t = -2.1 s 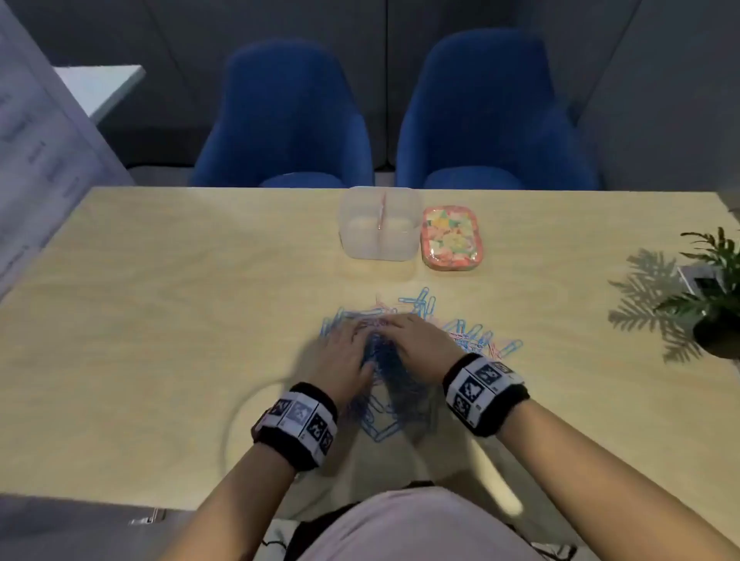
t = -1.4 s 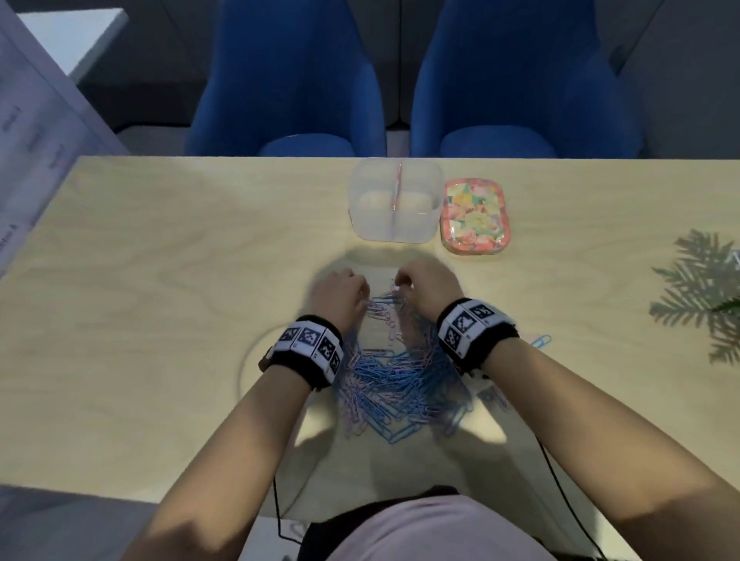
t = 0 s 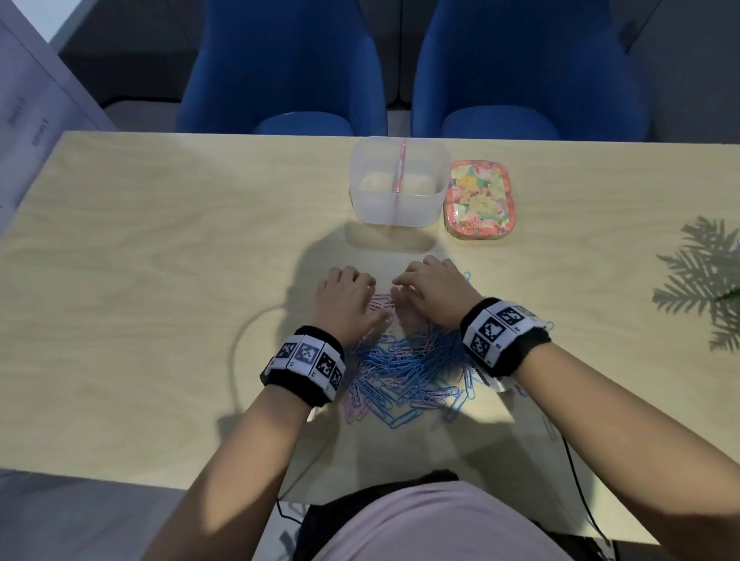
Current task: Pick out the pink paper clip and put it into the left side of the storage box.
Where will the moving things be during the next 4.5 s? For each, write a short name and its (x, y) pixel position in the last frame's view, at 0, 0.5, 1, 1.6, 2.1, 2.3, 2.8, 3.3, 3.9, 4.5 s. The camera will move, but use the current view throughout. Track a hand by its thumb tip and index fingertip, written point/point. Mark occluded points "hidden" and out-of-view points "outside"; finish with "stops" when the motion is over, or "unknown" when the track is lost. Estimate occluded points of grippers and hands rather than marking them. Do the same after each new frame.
pink paper clip: (395, 282) (387, 290) (385, 162) hidden hidden hidden hidden hidden hidden hidden
pink paper clip: hidden hidden hidden (393, 295) (386, 229) (385, 171) hidden hidden hidden hidden
small bunch of pink paper clips: hidden hidden hidden hidden hidden (403, 301) (414, 307) (461, 284) (446, 309) (432, 265)
left hand: (388, 308)/(371, 285) (384, 304)/(378, 295) (377, 298)/(375, 295) (386, 298)/(385, 291) (381, 235)/(382, 234) (378, 170)/(383, 174) (386, 254)/(384, 253) (380, 299)/(375, 298) (412, 312)/(400, 286) (404, 302)/(399, 297)
right hand: (401, 292)/(392, 279) (391, 296)/(392, 293) (385, 168)/(387, 182) (456, 274)/(447, 277) (420, 289)/(421, 289) (421, 290)/(421, 291) (427, 295)/(426, 297) (461, 272)/(451, 277) (447, 308)/(443, 306) (431, 269)/(439, 279)

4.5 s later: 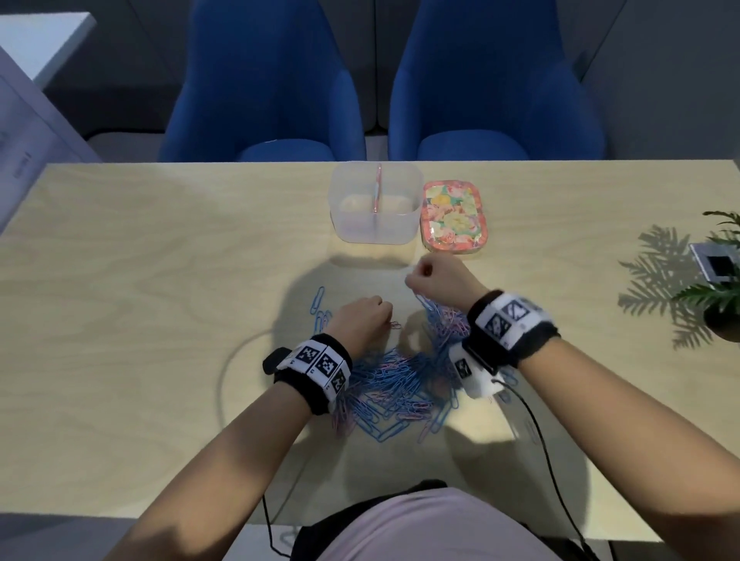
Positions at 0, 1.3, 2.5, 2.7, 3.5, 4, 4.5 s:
pink paper clip: hidden hidden (324, 318) (324, 318) (310, 327) (315, 333) hidden
left hand: (387, 316)/(382, 312) (316, 312)/(311, 314) (303, 314)/(311, 315) (311, 299)/(317, 316) (315, 316)/(325, 315) (319, 329)/(308, 330) (332, 351)/(327, 351)
right hand: (410, 283)/(418, 292) (344, 335)/(329, 331) (419, 295)/(408, 295) (393, 308)/(387, 316) (395, 302)/(384, 293) (358, 341)/(362, 338) (398, 296)/(404, 303)

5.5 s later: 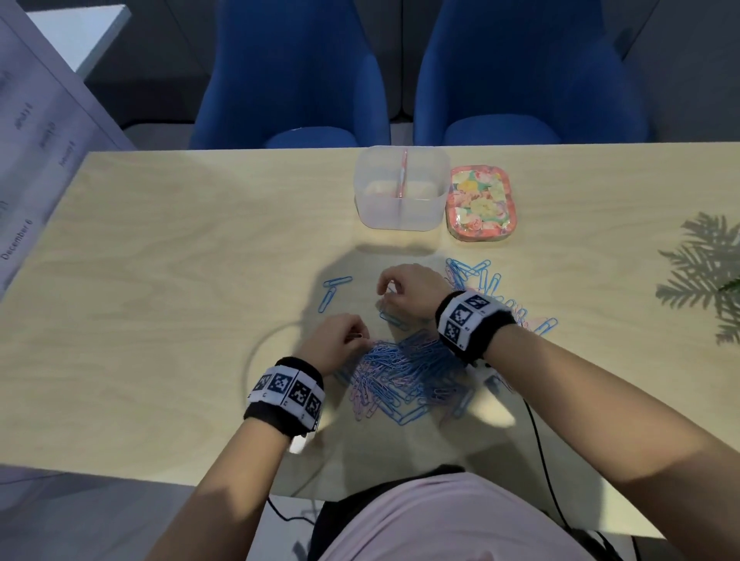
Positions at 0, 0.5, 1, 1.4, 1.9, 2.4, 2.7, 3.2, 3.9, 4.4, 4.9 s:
pile of blue and pink paper clips: (410, 368) (410, 368) (410, 368) (410, 368) (410, 368) (410, 368) (410, 368) (466, 322) (461, 348) stops
pink paper clip: (384, 296) hidden hidden hidden (396, 181) hidden hidden hidden hidden hidden hidden
small bunch of pink paper clips: hidden hidden hidden hidden hidden hidden (345, 307) (391, 173) (386, 192) stops
left hand: (372, 338)/(365, 339) (299, 301)/(297, 316) (337, 327)/(328, 329) (346, 333)/(338, 336) (358, 322)/(352, 338) (360, 327)/(348, 342) (351, 291)/(339, 305) (390, 167)/(387, 172) (377, 172)/(388, 150) (349, 338)/(352, 334) (334, 363)/(334, 355)
right hand: (385, 294)/(382, 293) (390, 289)/(394, 293) (370, 336)/(372, 336) (373, 335)/(387, 339) (396, 165)/(381, 166) (382, 176)/(370, 180) (383, 338)/(371, 344) (361, 325)/(349, 314) (381, 330)/(377, 331) (409, 324)/(403, 321) (373, 360)/(376, 359)

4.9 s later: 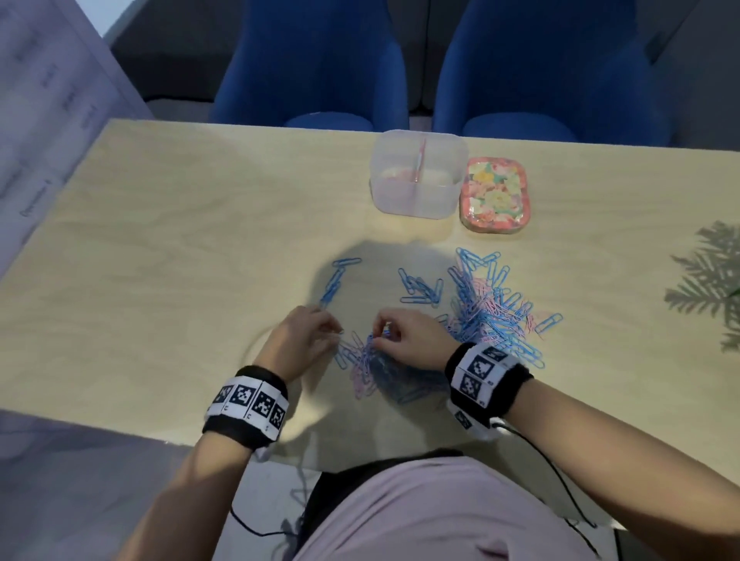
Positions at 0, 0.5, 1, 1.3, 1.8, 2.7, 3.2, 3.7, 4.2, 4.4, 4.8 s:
small bunch of pink paper clips: hidden hidden (363, 380) (363, 380) (363, 380) (363, 380) (355, 377) (363, 372) (363, 344) (370, 276) (398, 161)
left hand: (338, 340)/(338, 332) (349, 337)/(348, 331) (362, 335)/(358, 332) (372, 329)/(369, 327) (365, 331)/(362, 325) (345, 340)/(346, 355) (363, 378)/(346, 356) (359, 366)/(351, 358) (368, 343)/(355, 343) (373, 278)/(363, 280) (394, 155)/(390, 159)
right hand: (376, 339)/(379, 339) (398, 323)/(391, 322) (386, 337)/(387, 335) (394, 322)/(393, 334) (378, 344)/(381, 344) (385, 373)/(385, 356) (366, 378)/(361, 369) (388, 350)/(391, 350) (395, 318)/(404, 347) (393, 370)/(394, 364) (402, 344)/(407, 351)

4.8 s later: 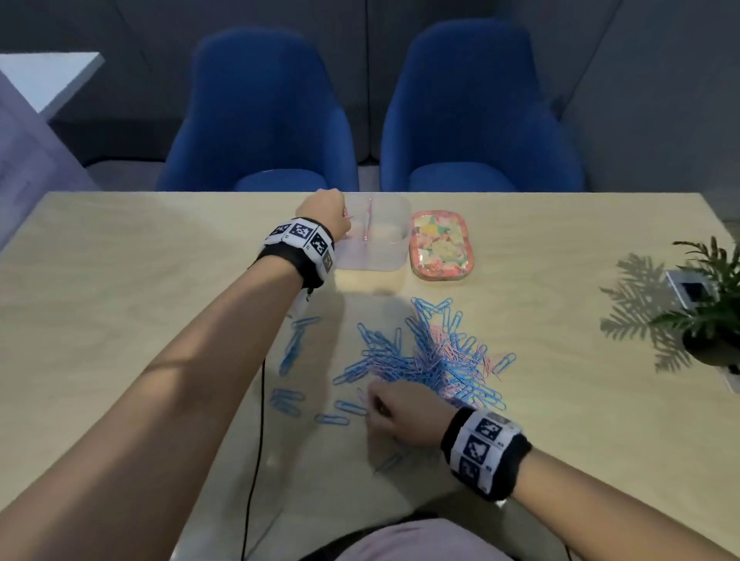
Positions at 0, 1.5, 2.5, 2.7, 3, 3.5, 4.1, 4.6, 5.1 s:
small bunch of pink paper clips: hidden hidden hidden hidden hidden (415, 357) (427, 378) (419, 328) (411, 323)
left hand: (343, 218)/(340, 221) (351, 379)/(351, 378) (336, 365)/(331, 359) (346, 374)/(344, 369) (347, 368)/(344, 369) (348, 363)/(347, 361) (374, 393)/(375, 389) (363, 384)/(363, 379) (370, 382)/(362, 385)
right hand: (367, 404)/(373, 410) (375, 365)/(375, 361) (384, 368)/(382, 364) (386, 379)/(388, 380) (387, 386)/(392, 383) (411, 359)/(411, 361) (429, 376)/(423, 372) (426, 323)/(418, 332) (412, 317)/(413, 324)

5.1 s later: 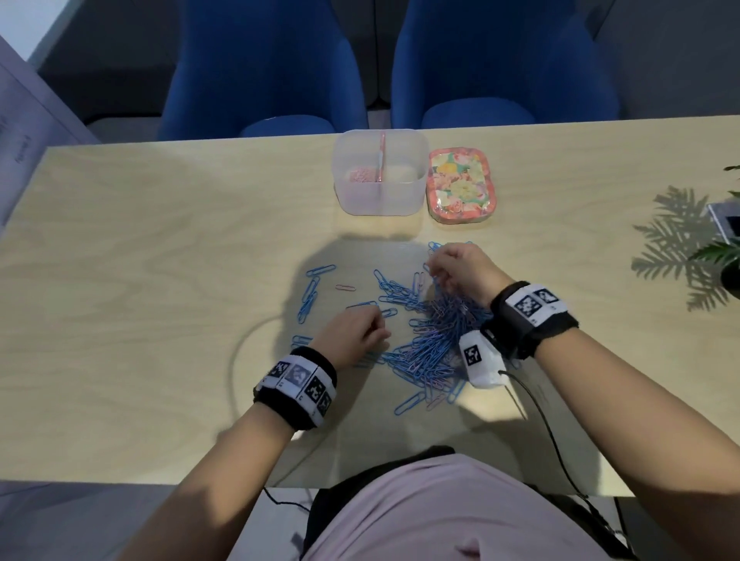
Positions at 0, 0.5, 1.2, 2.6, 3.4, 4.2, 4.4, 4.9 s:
pile of blue and pink paper clips: (437, 330) (437, 330) (437, 330) (446, 310) (440, 306) stops
small bunch of pink paper clips: (429, 267) (422, 276) (357, 145) hidden hidden hidden hidden hidden
left hand: (388, 328)/(380, 330) (351, 286)/(345, 282) (359, 249)/(353, 256) (385, 337)/(396, 332) (400, 355)/(401, 349) (432, 387)/(431, 376) (419, 365)/(422, 361) (416, 355)/(414, 344)
right hand: (430, 261)/(431, 268) (425, 279)/(426, 276) (369, 152)/(364, 153) (464, 351)/(455, 352) (488, 330)/(483, 326) (460, 366)/(458, 366) (501, 344)/(489, 350) (486, 364)/(490, 365)

